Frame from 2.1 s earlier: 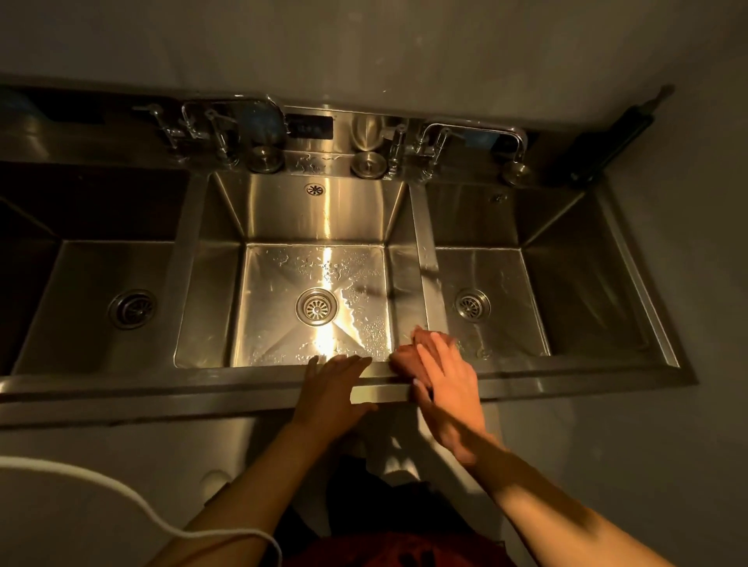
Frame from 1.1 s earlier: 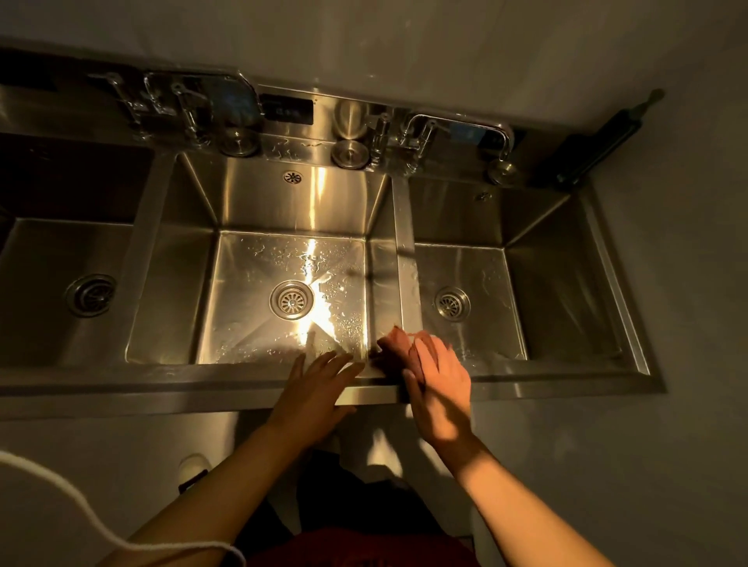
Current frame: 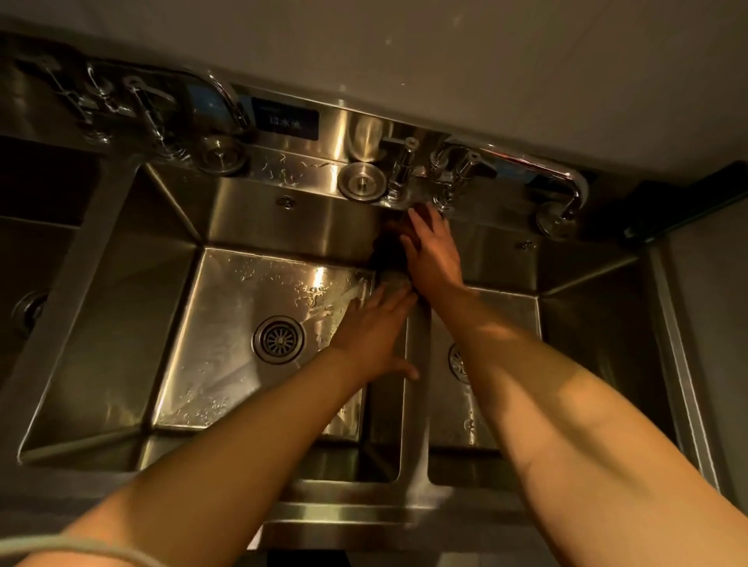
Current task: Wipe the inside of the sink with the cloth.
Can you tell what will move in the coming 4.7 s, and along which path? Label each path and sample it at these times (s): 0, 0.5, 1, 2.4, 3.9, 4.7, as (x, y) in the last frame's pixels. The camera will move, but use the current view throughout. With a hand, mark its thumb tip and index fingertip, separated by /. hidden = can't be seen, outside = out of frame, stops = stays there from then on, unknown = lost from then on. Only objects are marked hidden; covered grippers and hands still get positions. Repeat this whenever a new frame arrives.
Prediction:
reddish-brown cloth: (397, 237) (401, 276) (390, 413) (97, 333) (160, 262) (122, 355)
left hand: (415, 373)/(415, 287) (414, 397)/(418, 324) (330, 501)/(344, 446) (59, 304)/(68, 265) (60, 299)/(66, 264) (78, 310)/(80, 268)
right hand: (405, 238)/(413, 211) (403, 293)/(411, 254) (384, 443)/(390, 396) (90, 323)/(109, 298) (170, 243)/(183, 230) (122, 335)/(137, 312)

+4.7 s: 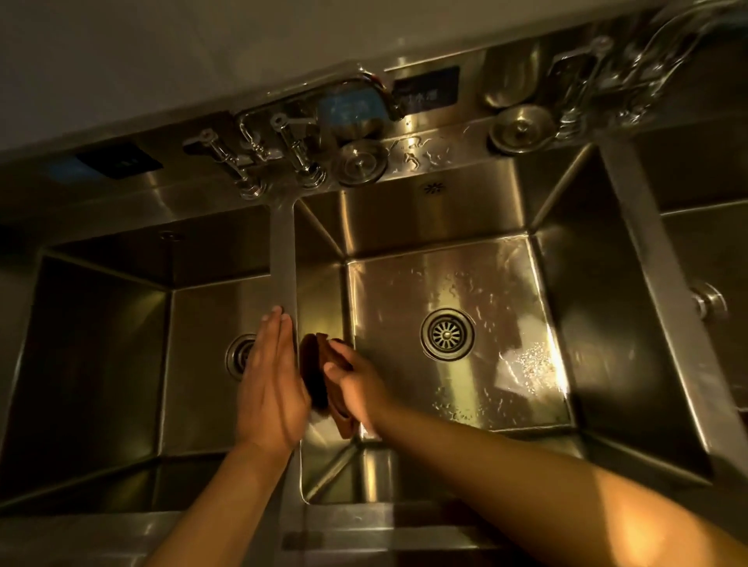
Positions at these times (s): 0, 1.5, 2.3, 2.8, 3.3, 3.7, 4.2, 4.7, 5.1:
reddish-brown cloth: (332, 383) (487, 219) (379, 230) (511, 232) (557, 325) (553, 443) (381, 473) (453, 433) (414, 442)
left hand: (295, 353)/(283, 314) (331, 328)/(287, 283) (334, 329)/(288, 281) (333, 329)/(289, 286) (336, 332)/(290, 285) (332, 333)/(287, 287) stops
right hand: (327, 365)/(328, 340) (499, 233)/(481, 223) (393, 251)/(378, 247) (514, 247)/(500, 233) (562, 347)/(557, 333) (553, 438)/(552, 426) (361, 460)/(351, 451) (486, 433)/(482, 430) (419, 446)/(419, 442)

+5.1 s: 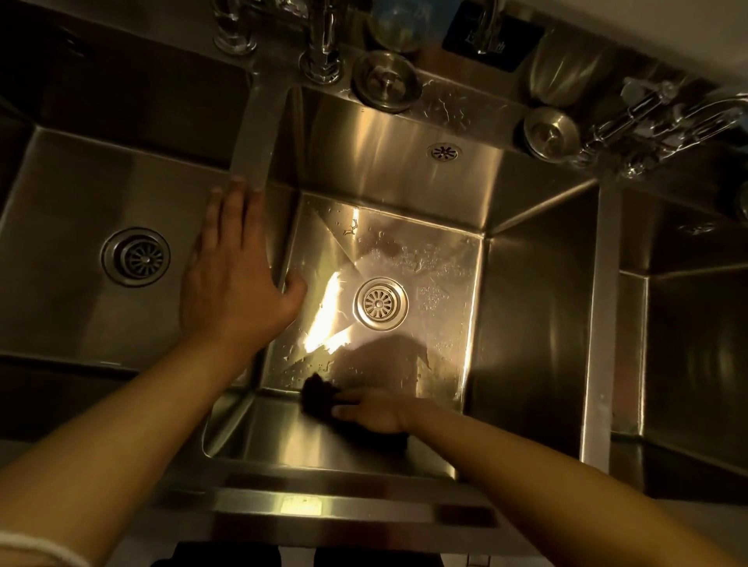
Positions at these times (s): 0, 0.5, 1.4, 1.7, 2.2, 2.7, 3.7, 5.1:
reddish-brown cloth: (327, 403) (305, 363) (334, 248) (315, 333) (362, 236) (419, 332) (443, 255) (400, 230)
right hand: (334, 409)/(331, 403) (308, 372)/(290, 351) (300, 291)/(309, 245) (307, 377)/(286, 345) (357, 260)/(346, 222) (408, 368)/(399, 333) (427, 276)/(433, 244) (398, 257)/(384, 218)

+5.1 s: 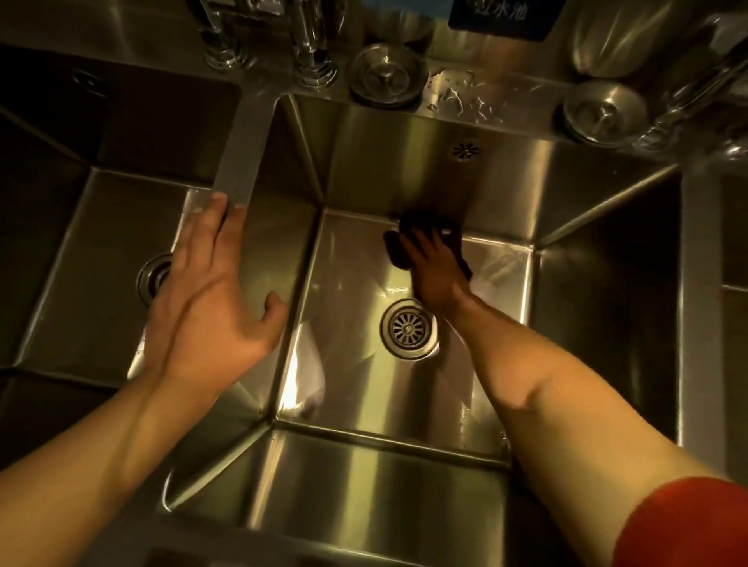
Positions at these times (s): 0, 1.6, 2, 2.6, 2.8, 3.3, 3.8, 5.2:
reddish-brown cloth: (425, 246) (465, 264) (501, 352) (262, 419) (281, 430) (367, 433) outside outside
left hand: (276, 293)/(233, 205) (276, 292)/(232, 202) (274, 292)/(229, 205) (273, 297)/(228, 205) (274, 302)/(230, 206) (256, 336)/(229, 249) outside/(413, 491) outside
right hand: (425, 276)/(408, 234) (459, 272)/(453, 225) (498, 345)/(517, 312) (257, 400)/(265, 388) (282, 415)/(289, 409) (365, 445)/(372, 401) outside outside

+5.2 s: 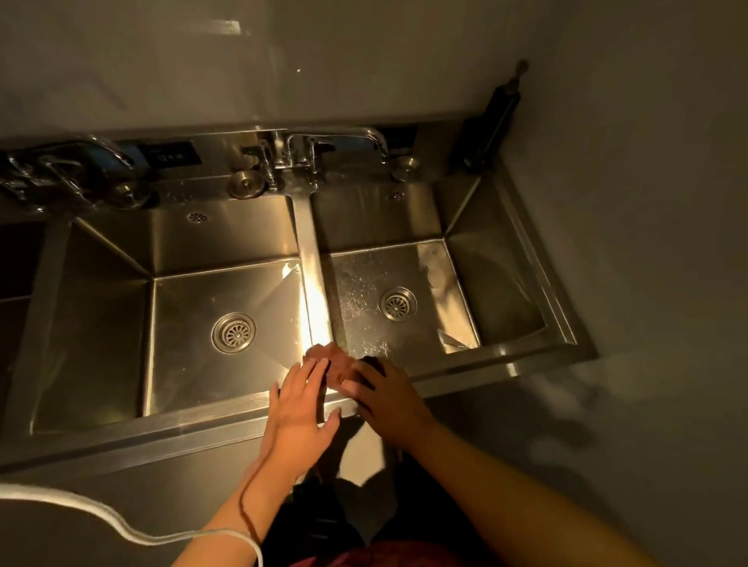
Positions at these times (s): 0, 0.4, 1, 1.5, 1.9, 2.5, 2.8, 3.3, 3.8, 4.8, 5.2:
reddish-brown cloth: (341, 367) (472, 342) (506, 329) (503, 332) (511, 319) (542, 272) (527, 264) (501, 221) (502, 213) (452, 325) (399, 324)
left hand: (338, 411)/(325, 362) (433, 386)/(418, 351) (466, 376)/(444, 350) (486, 368)/(473, 346) (475, 350)/(470, 332) (476, 331)/(472, 318) (479, 321)/(474, 315) (463, 311)/(455, 307) (451, 338)/(446, 329) (395, 323)/(381, 309) (337, 294)/(323, 265)
right hand: (357, 404)/(343, 386) (483, 372)/(474, 348) (497, 340)/(492, 316) (518, 341)/(509, 327) (515, 321)/(508, 307) (547, 292)/(551, 266) (510, 290)/(518, 261) (496, 225)/(499, 221) (500, 225)/(499, 211) (449, 332)/(444, 321) (391, 305)/(391, 301)

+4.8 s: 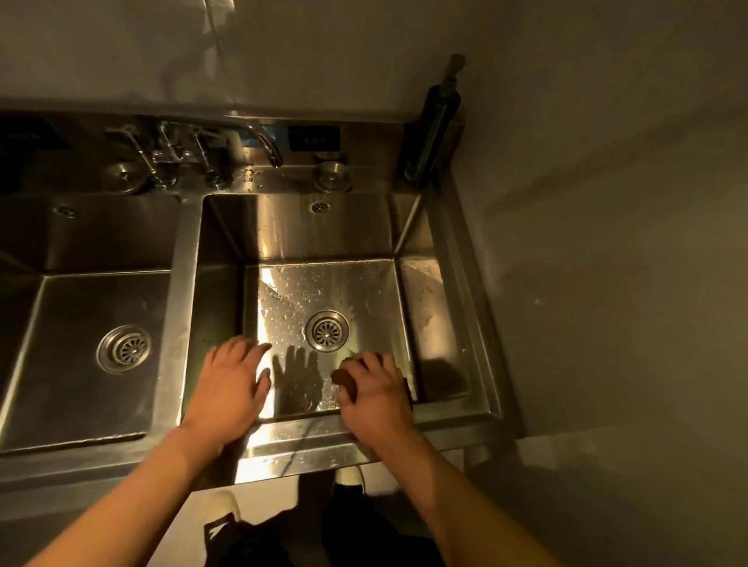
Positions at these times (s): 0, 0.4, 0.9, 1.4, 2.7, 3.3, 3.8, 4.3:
reddish-brown cloth: (348, 378) (293, 366) (208, 293) (226, 356) (235, 394) (229, 409) (296, 396) (260, 413)
left hand: (268, 371)/(266, 348) (212, 324)/(199, 286) (196, 310)/(191, 278) (190, 322)/(193, 278) stops
right hand: (341, 387)/(342, 371) (288, 342)/(287, 337) (208, 270)/(212, 253) (233, 332)/(241, 329) (217, 367)/(220, 371) (218, 414)/(221, 420) (289, 404)/(291, 411) (251, 413)/(249, 417)

